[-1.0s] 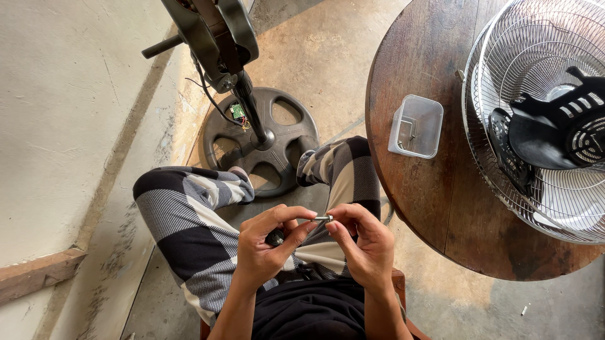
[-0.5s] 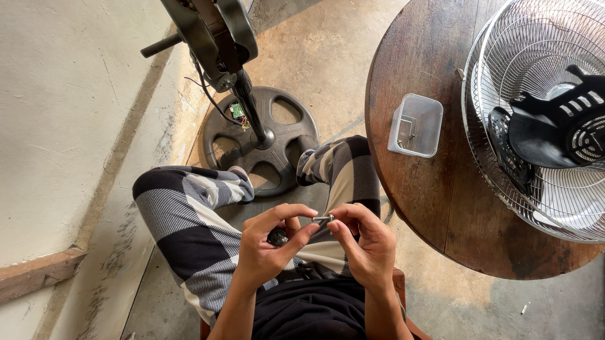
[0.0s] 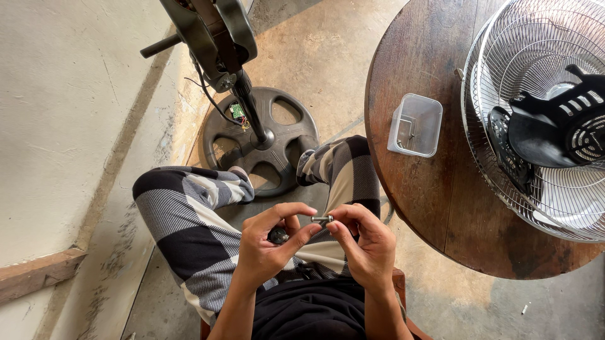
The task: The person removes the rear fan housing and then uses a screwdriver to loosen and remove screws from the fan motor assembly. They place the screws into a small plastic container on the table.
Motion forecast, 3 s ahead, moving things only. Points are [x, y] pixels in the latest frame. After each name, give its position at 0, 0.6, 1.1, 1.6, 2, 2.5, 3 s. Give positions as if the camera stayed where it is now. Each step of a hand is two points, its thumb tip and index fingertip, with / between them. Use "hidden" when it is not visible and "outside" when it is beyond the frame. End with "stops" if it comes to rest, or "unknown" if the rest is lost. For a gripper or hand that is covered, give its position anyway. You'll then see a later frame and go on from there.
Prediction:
silver screw: [322, 218] [324, 218] [330, 215] [363, 200] [401, 172] [410, 153] [397, 127]
black-handled screwdriver: [281, 234] [284, 232] [289, 230] [319, 214] [350, 179] [372, 162] [362, 159]
left hand: [316, 229]/[311, 212] [318, 224]/[314, 211] [325, 223]/[321, 209] [351, 209]/[346, 192] [371, 179]/[361, 166] [385, 166]/[379, 152] [375, 162]/[370, 148]
right hand: [330, 225]/[332, 214] [332, 225]/[334, 213] [337, 221]/[339, 208] [369, 206]/[375, 194] [402, 181]/[413, 174] [407, 161]/[421, 153] [418, 162]/[426, 153]

